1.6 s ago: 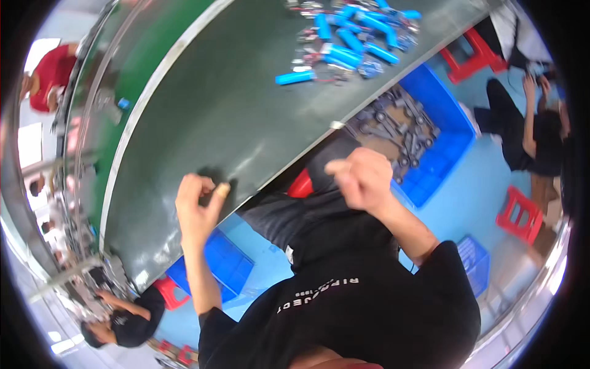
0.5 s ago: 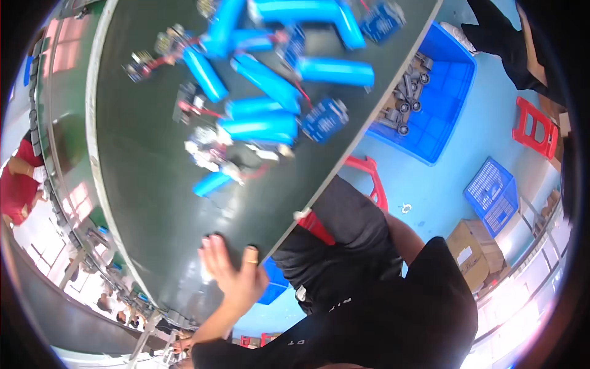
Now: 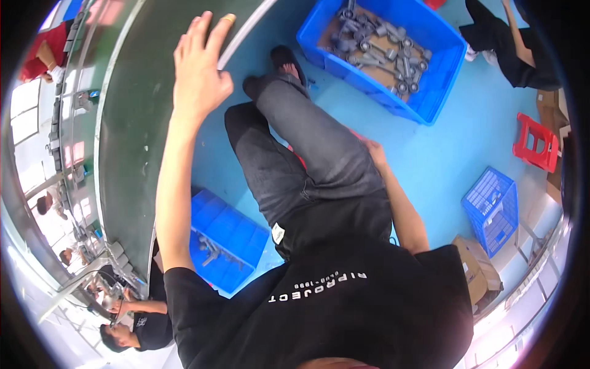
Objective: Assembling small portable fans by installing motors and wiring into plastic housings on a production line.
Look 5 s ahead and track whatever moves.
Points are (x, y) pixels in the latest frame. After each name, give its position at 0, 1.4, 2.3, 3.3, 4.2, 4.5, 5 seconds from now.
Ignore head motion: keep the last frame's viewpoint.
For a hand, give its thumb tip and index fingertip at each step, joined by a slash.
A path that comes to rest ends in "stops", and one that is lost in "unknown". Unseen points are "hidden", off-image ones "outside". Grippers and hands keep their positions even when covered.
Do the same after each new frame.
red plastic stool: (355, 140) (343, 146) stops
gray fan housing: hidden (414, 70) (445, 66) outside outside outside hidden
gray fan housing: hidden hidden hidden (136, 38) outside outside hidden
left hand: (213, 65)/(232, 15) (318, 103)/(315, 102) outside (142, 29)/(158, 20) outside outside outside
right hand: (363, 139)/(360, 143) (413, 77)/(423, 74) (437, 73)/(443, 75) outside outside (390, 94)/(394, 89) (387, 137)/(385, 137)

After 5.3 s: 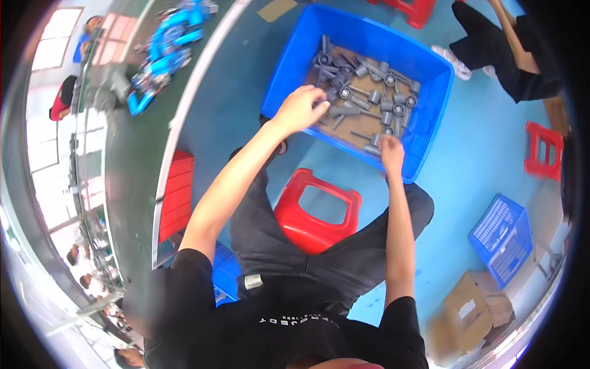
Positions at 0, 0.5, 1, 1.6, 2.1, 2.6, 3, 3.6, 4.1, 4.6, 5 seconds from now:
pair of gray fan housings: hidden hidden hidden hidden hidden hidden (306, 122) (321, 120) (319, 117) (324, 109) (275, 177)
bunch of gray fan housings: hidden (347, 113) (347, 117) (346, 119) (354, 118) (357, 124) (369, 121) (354, 120) (347, 113) (374, 121) (373, 107)
left hand: (328, 104)/(322, 100) (332, 104)/(329, 97) (321, 103)/(320, 100) (325, 125)/(334, 123) (324, 112)/(323, 108) (317, 120)/(313, 117) (311, 123)/(310, 131) (332, 129)/(330, 129) (332, 124)/(321, 125) (326, 117)/(328, 116) (286, 209)/(288, 196)
right hand: (383, 136)/(381, 140) (351, 120)/(350, 112) (357, 131)/(360, 123) (340, 121)/(334, 128) (355, 126)/(351, 127) (352, 132)/(351, 136) (357, 128)/(356, 128) (348, 133)/(358, 132) (344, 129)/(353, 125) (369, 136)/(378, 135) (378, 147)/(390, 134)

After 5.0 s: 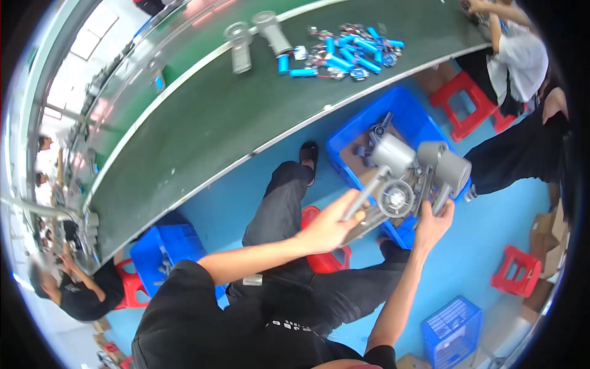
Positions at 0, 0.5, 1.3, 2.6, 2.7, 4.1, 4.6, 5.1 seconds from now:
pair of gray fan housings: (383, 184) (181, 80) (189, 97) stops
bunch of gray fan housings: (441, 173) (215, 52) (210, 70) stops
gray fan housing: hidden hidden hidden (372, 209) (374, 211) (376, 171) (378, 174) (374, 181)
bunch of gray fan housings: hidden hidden hidden (370, 233) (376, 239) (394, 214) (400, 211) (392, 213)
left hand: (366, 213)/(367, 206) (193, 89)/(193, 88) (189, 111)/(198, 132) (368, 208)/(369, 204) (371, 207)/(371, 204) (386, 178)/(383, 174) (383, 180)/(378, 179) (378, 189)/(373, 192)
right hand: (425, 202)/(434, 197) (225, 73)/(241, 60) (317, 16)/(321, 21) (361, 217)/(363, 220) (376, 222)/(369, 222) (392, 208)/(399, 212) (398, 207)/(400, 210) (391, 212)/(392, 217)

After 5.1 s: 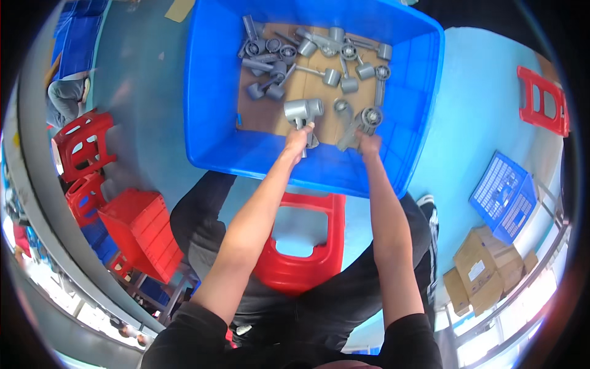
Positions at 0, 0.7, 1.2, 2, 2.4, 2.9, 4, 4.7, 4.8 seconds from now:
red plastic stool: (300, 242) (300, 242) (300, 242) (300, 242) (300, 242) (300, 242) (300, 242) (300, 242) (260, 230)
gray fan housing: (301, 115) (306, 113) (300, 158) hidden hidden hidden hidden (119, 320) (124, 325)
bunch of gray fan housings: (358, 122) (341, 128) (364, 162) hidden hidden hidden hidden hidden hidden
left hand: (311, 123)/(311, 127) (319, 122)/(319, 122) (338, 155)/(338, 150) unknown
right hand: (354, 128)/(360, 129) (331, 128)/(325, 127) (352, 169)/(347, 155) unknown

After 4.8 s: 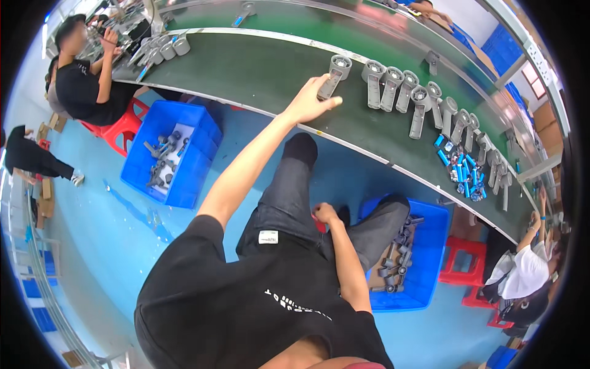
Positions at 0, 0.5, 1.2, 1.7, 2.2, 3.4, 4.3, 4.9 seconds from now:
red plastic stool: (319, 224) hidden hidden (350, 188) stops
gray fan housing: (419, 111) (419, 111) (419, 111) (423, 118) (422, 101) (417, 92) (374, 134) (376, 132)
gray fan housing: (335, 76) (364, 63) stops
blue battery with circuit board: (441, 141) (441, 141) (441, 141) (441, 141) hidden hidden (442, 151) (426, 153)
left hand: (341, 100)/(331, 74) (348, 127)/(340, 81) (339, 88)/(336, 71) (375, 123)/(381, 91) (375, 110)/(379, 85) (341, 57)/(339, 47) (374, 127)/(368, 103) (372, 123)/(369, 103)
right hand: (315, 211)/(316, 209) (327, 266)/(326, 264) (334, 200)/(337, 200) (419, 135)/(429, 131) (427, 110)/(428, 117) (420, 112)/(415, 121) (455, 155)/(459, 156) (442, 158)/(441, 145)

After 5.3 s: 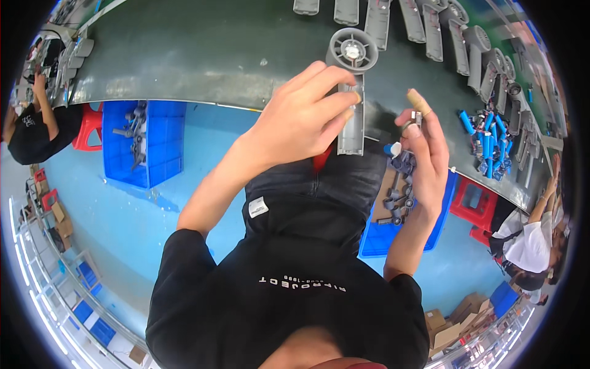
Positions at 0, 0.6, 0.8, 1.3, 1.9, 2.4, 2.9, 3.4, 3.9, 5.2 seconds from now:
gray fan housing: (351, 85) (351, 87) (351, 87) (349, 88) (352, 89) (351, 94) (350, 95) (350, 96) (351, 94) (390, 13)
blue battery with circuit board: (402, 138) (388, 126) (386, 133) (374, 129) (383, 96) (383, 96) (382, 97) hidden hidden (427, 33)
left hand: (343, 114)/(353, 102) (361, 96)/(366, 84) (358, 95)/(364, 84) (355, 97)/(363, 84) (361, 102)/(371, 89) (365, 98)/(375, 90) (366, 97)/(375, 90) (367, 96)/(376, 90) (363, 97)/(374, 90) outside
right hand: (410, 127)/(407, 97) (387, 95)/(374, 92) (374, 90)/(367, 92) (378, 94)/(368, 93) (372, 100)/(382, 77) (372, 101)/(381, 83) (371, 101)/(381, 84) (371, 101)/(379, 88) (372, 99)/(380, 85) (418, 15)/outside

